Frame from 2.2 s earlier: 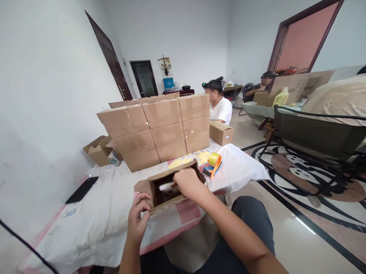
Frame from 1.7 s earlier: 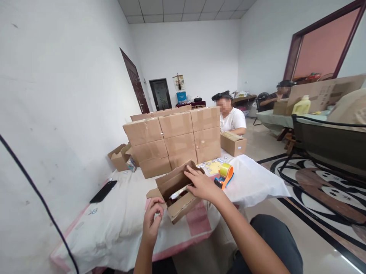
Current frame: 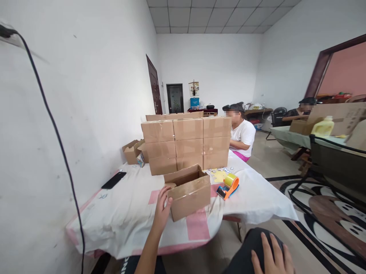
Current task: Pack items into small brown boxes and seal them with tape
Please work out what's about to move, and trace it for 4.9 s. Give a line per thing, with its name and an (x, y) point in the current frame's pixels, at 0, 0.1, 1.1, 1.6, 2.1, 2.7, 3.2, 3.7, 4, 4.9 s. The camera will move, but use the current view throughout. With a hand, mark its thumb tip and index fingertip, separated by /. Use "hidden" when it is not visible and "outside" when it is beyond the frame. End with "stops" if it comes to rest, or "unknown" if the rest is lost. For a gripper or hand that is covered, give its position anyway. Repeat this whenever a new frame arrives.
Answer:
orange tape dispenser with yellow roll: (228, 186) (228, 186) (228, 186) (228, 186) (226, 185) (234, 187) (239, 188) (240, 191) (239, 189) (230, 188)
left hand: (171, 197)/(172, 190) (169, 194)/(171, 189) (164, 194)/(161, 188) (194, 200)/(194, 186) (194, 196)/(194, 184) (221, 195)/(222, 190) (235, 203)/(237, 209) (231, 215)/(233, 222) (231, 214)/(231, 222) (224, 213)/(227, 220)

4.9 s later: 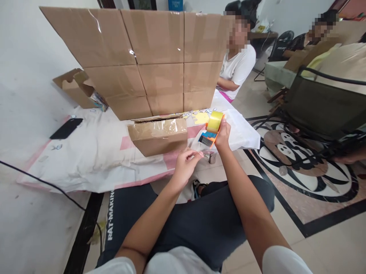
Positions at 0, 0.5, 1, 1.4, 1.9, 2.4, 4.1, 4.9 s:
orange tape dispenser with yellow roll: (212, 129) (213, 128) (215, 129) (211, 132) (209, 134) (209, 140) (214, 139) hidden
left hand: (202, 153)/(204, 158) (199, 154)/(199, 160) (202, 152)/(200, 160) (201, 150)/(195, 161) (201, 150)/(191, 162) (202, 151)/(192, 162) (199, 150)/(195, 161) (204, 156)/(204, 158)
right hand: (225, 118)/(213, 124) (228, 115)/(215, 121) (232, 116)/(219, 121) (225, 118)/(216, 126) (222, 122)/(212, 126) (221, 127)/(213, 131) (227, 125)/(216, 128) unknown

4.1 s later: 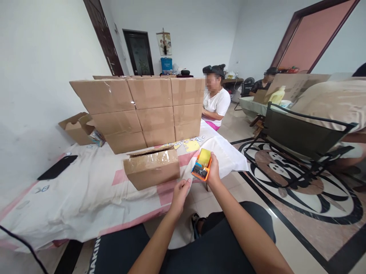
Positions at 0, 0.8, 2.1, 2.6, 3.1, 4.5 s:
orange tape dispenser with yellow roll: (202, 165) hidden (196, 167) (199, 141) (197, 153) (198, 147)
strip of clear tape: (189, 174) (190, 174) (188, 180) (179, 181) (153, 180) (133, 165)
left hand: (189, 177)/(188, 188) (195, 183)/(195, 185) (193, 179)/(188, 190) (181, 176)/(179, 189) (147, 174)/(151, 185) (135, 163)/(136, 159)

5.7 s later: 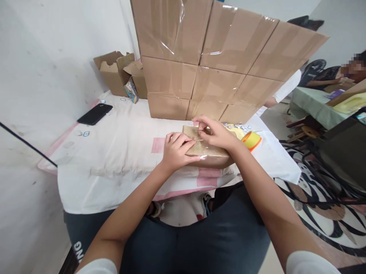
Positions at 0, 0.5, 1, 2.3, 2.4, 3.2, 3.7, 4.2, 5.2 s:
small brown cardboard box: (205, 151) (205, 150) (207, 149) (216, 138) (230, 130) (202, 147) (199, 140) (199, 136) (197, 136)
left hand: (203, 157)/(195, 144) (202, 155)/(193, 132) (199, 155)/(199, 146) (194, 146)/(194, 130) (195, 148)/(197, 133) (190, 145)/(193, 131) (193, 148)/(200, 134) (189, 144)/(198, 131) (190, 144)/(197, 132)
right hand: (202, 133)/(192, 123) (199, 133)/(191, 124) (199, 132)/(191, 123) (234, 166)/(244, 134) (243, 158)/(258, 128) (220, 166)/(225, 132) (266, 118)/(263, 117) (244, 132)/(245, 129) (249, 129)/(246, 131)

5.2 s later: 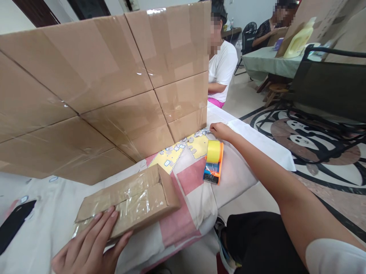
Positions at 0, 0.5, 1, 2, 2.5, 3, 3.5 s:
small white label sticker: hidden hidden hidden hidden (208, 127) (185, 154) (173, 185)
right hand: (212, 130)/(211, 133) (213, 131)/(213, 134) (215, 127)/(214, 129) (208, 130)/(207, 129) (209, 130)/(208, 130) (184, 154)/(192, 156) (172, 187)/(179, 189)

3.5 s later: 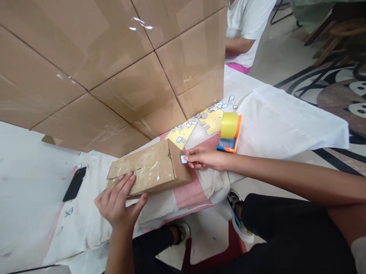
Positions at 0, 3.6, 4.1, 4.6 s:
small white label sticker: (184, 159) (175, 185) stops
left hand: (144, 187)/(134, 177) (173, 188)/(163, 180) unknown
right hand: (182, 160)/(190, 163) (174, 181)/(177, 168) (175, 182)/(177, 166) (174, 185)/(177, 165)

